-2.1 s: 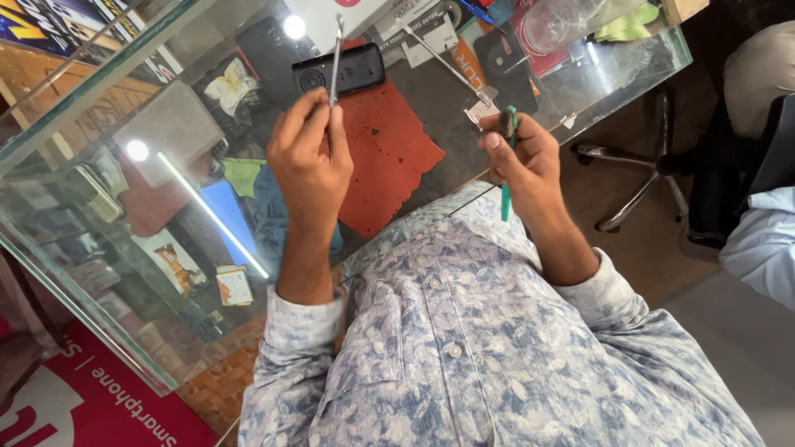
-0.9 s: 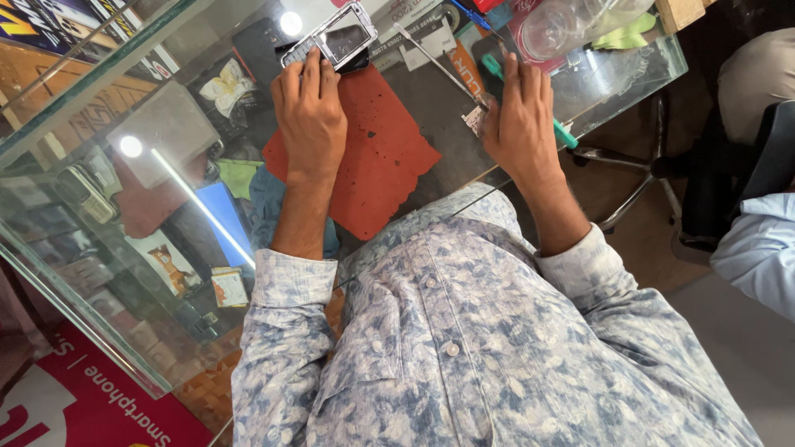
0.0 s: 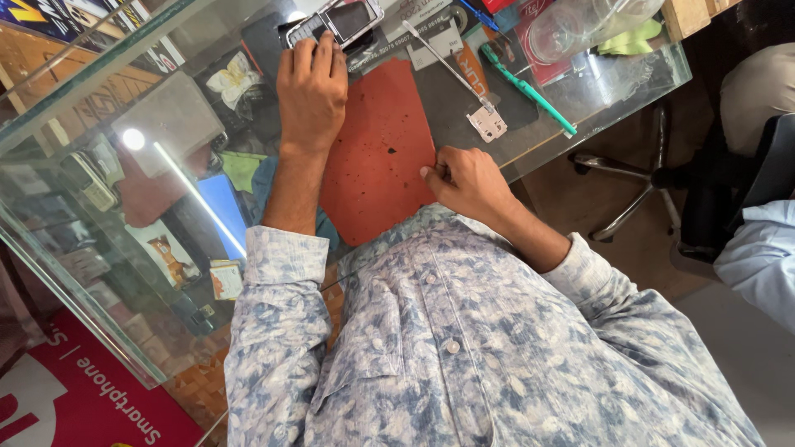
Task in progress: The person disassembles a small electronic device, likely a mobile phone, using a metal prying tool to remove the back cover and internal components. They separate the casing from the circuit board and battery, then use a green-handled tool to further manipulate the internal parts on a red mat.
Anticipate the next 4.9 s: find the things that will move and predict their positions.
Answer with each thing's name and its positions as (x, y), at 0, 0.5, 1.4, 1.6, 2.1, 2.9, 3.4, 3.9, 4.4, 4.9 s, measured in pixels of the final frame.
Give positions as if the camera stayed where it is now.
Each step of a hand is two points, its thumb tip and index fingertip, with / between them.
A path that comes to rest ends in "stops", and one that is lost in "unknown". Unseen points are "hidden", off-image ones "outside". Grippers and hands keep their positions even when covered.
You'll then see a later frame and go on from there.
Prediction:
red work mat: (376, 151) (377, 153) (382, 151) (389, 147) (398, 134) (387, 146) (377, 142) (383, 144) (349, 156) (349, 156)
small perforated metal plate: (487, 123) (487, 123) (487, 123) (487, 123) (487, 123) (487, 123) (481, 111) (477, 117) (470, 117) (470, 120)
left hand: (333, 59)/(334, 45) (302, 99)/(298, 89) (336, 133)/(328, 134) (334, 130)/(326, 131) (249, 110)/(256, 149) (270, 115)/(260, 118) (352, 141)/(296, 119) (357, 144)/(304, 113) (469, 103)/(469, 78) (448, 93)/(456, 74)
right hand: (427, 172)/(448, 180) (427, 131)/(430, 126) (446, 109)/(449, 95) (441, 134)/(442, 123) (448, 141)/(448, 134) (444, 150)/(441, 144) (484, 122)/(502, 105) (483, 109)/(492, 105) stops

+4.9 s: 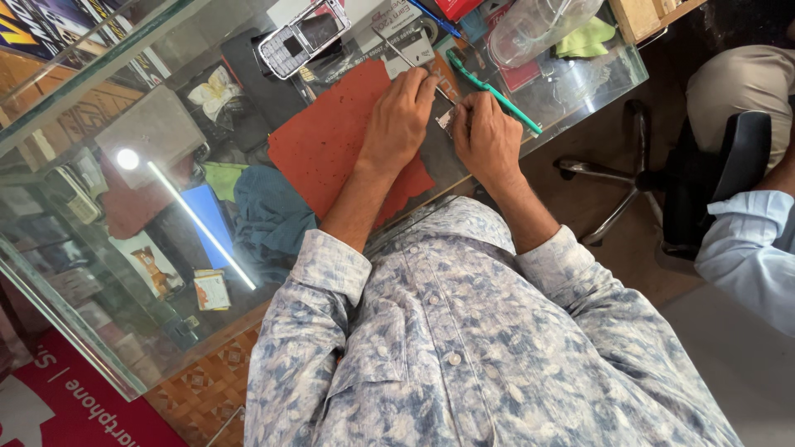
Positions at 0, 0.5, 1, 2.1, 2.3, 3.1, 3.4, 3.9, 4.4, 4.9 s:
black keypad phone: hidden hidden hidden hidden hidden hidden hidden (747, 122) (723, 154) (545, 157)
left hand: (425, 94)/(431, 76) (423, 103)/(434, 93) (427, 111)/(429, 109) (371, 109)/(361, 85) (368, 107)/(371, 76) (389, 80)/(384, 65) (390, 80)/(383, 70) (394, 93)/(387, 88) (416, 117)/(409, 120) (421, 148)/(461, 149)
right hand: (459, 107)/(469, 106) (476, 93)/(480, 79) (462, 76)/(473, 65) (392, 88)/(404, 85) (389, 109)/(392, 103) (550, 120)/(546, 116) (517, 102)/(516, 101) (626, 124)/(659, 126) (768, 122)/(762, 124) (567, 123)/(576, 101)

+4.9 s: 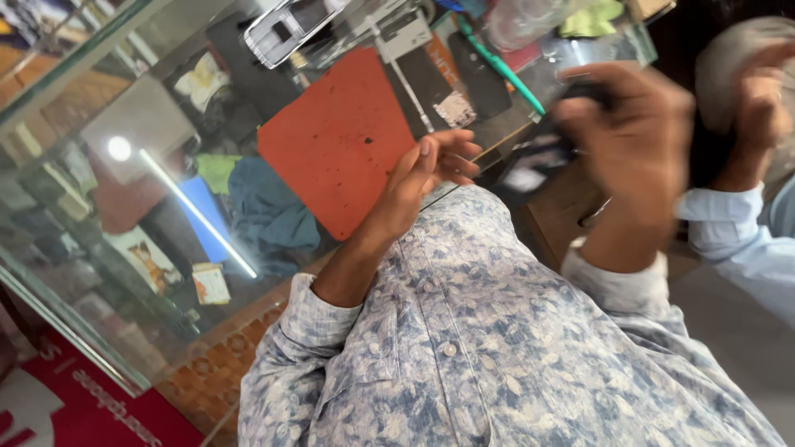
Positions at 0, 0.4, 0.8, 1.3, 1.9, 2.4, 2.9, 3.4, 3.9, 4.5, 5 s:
metal prying tool: (404, 81) (404, 81) (397, 70) (372, 163) (345, 182) (349, 169) (327, 157) (320, 155) (320, 188) (323, 266) (324, 263)
black keypad phone: (549, 147) (352, 176) (340, 175) (334, 181) (335, 186) (335, 186) (344, 184) (348, 184) (345, 181) (343, 178) (339, 173)
small white label sticker: hidden (369, 204) (368, 205) (366, 215) (364, 222) (363, 221) (369, 220) (373, 219) (375, 217) hidden hidden
left hand: (423, 139)/(463, 139) (321, 163)/(378, 145) (308, 160)/(377, 136) (303, 163)/(375, 133) (307, 165)/(383, 147) (307, 164)/(382, 143) (316, 161)/(390, 145) (320, 162)/(392, 152) (318, 161)/(381, 134) (317, 165)/(380, 142) (310, 161)/(378, 140)
right hand: (571, 110)/(580, 88) (462, 74)/(468, 65) (433, 84)/(447, 68) (428, 160)/(433, 141) (404, 175)/(408, 160) (401, 171)/(407, 154) (393, 169)/(395, 150) (385, 164)/(386, 146) (416, 174)/(398, 177) (389, 227)/(360, 219) (381, 205)/(362, 201)

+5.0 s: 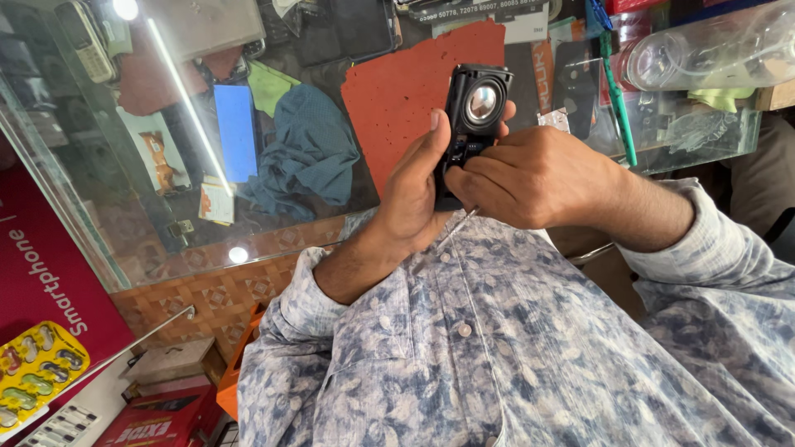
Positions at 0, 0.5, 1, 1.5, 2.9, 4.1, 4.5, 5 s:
metal prying tool: (462, 222) (461, 216) (469, 235) (474, 241) (482, 233) (553, 56) (569, 57) (585, 58)
black keypad phone: (472, 134) (466, 135) (471, 134) (478, 137) (474, 137) (418, 131) (423, 130) (431, 125)
small white label sticker: hidden hidden hidden hidden (455, 188) (540, 91) stops
left hand: (427, 111)/(496, 115) (423, 111)/(493, 114) (425, 110)/(501, 114) (440, 114)/(510, 122) (432, 108)/(501, 116) (389, 115)/(434, 101) (397, 110)/(441, 100) (398, 106)/(458, 93)
right hand: (471, 182)/(458, 171) (471, 192)/(454, 181) (472, 182)/(458, 170) (474, 195)/(461, 176) (485, 188)/(466, 178) (537, 86)/(554, 85) (531, 75)/(590, 48) (570, 91)/(595, 57)

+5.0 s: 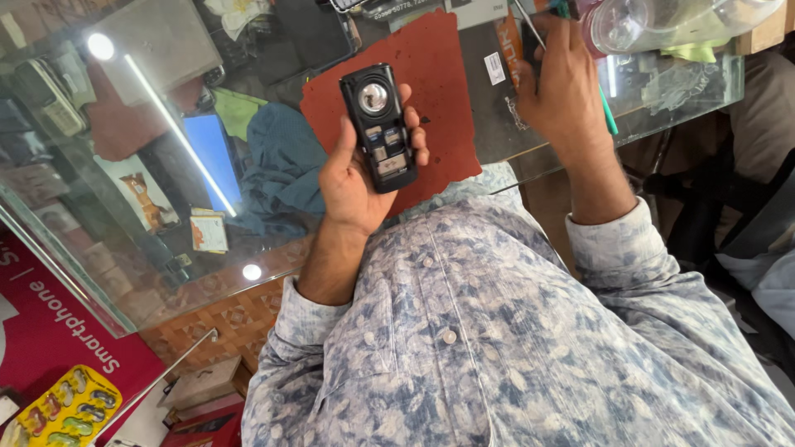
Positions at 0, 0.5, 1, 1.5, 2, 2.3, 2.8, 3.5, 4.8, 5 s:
metal prying tool: (532, 27) (532, 114) (515, 180) (490, 153) (495, 146) (511, 193) (530, 127) (489, 76) (425, 139) (435, 117)
left hand: (340, 115)/(402, 90) (404, 123)/(374, 107) (411, 127)/(358, 96) (431, 144)/(352, 90) (436, 155)/(372, 98) (436, 154)/(372, 107) (437, 163)/(380, 99) (389, 153)/(374, 106) (347, 91)/(343, 85) (341, 92)/(340, 85)
right hand: (524, 64)/(541, 25) (494, 126)/(518, 107) (452, 153)/(463, 150) (454, 147)/(471, 131) (464, 148)/(484, 130) (448, 162)/(459, 157) (463, 144)/(476, 132) (507, 88)/(520, 87) (390, 120)/(400, 118) (398, 114)/(407, 109)

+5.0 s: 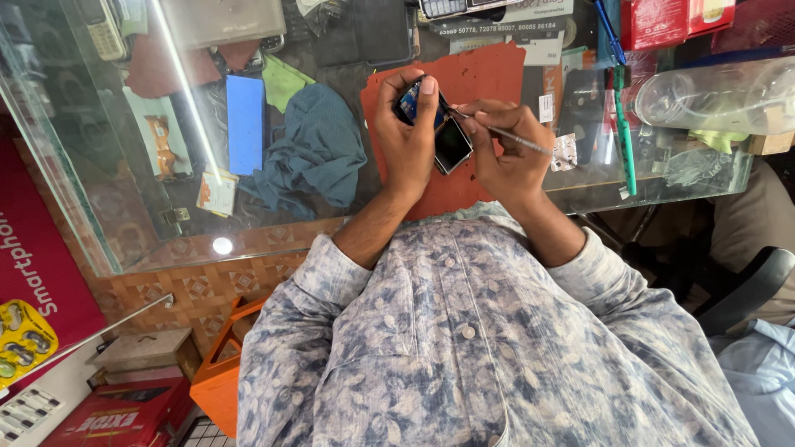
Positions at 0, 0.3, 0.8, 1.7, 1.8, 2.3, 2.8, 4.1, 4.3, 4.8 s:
metal prying tool: (507, 134) (518, 119) (521, 102) (518, 172) (515, 176) (530, 127) (531, 126) (504, 86) (517, 82) (529, 79)
black keypad phone: (436, 124) (434, 127) (435, 134) (429, 124) (429, 123) (428, 125) (431, 125) (463, 116) (477, 127) (480, 124)
left hand: (429, 85)/(425, 80) (398, 81)/(425, 88) (444, 95)/(430, 81) (426, 87)/(403, 81) (424, 85)/(409, 82) (425, 88)/(420, 86) (427, 92)/(423, 82) (462, 143)/(455, 117) (477, 152)/(471, 136) (472, 145)/(473, 131)
right hand: (473, 121)/(484, 119) (479, 114)/(492, 111) (476, 109)/(487, 106) (478, 142)/(491, 148) (475, 143)/(487, 147) (494, 128)/(499, 126) (494, 127)/(504, 125) (472, 121)/(479, 97) (479, 121)/(492, 85) (484, 125)/(504, 85)

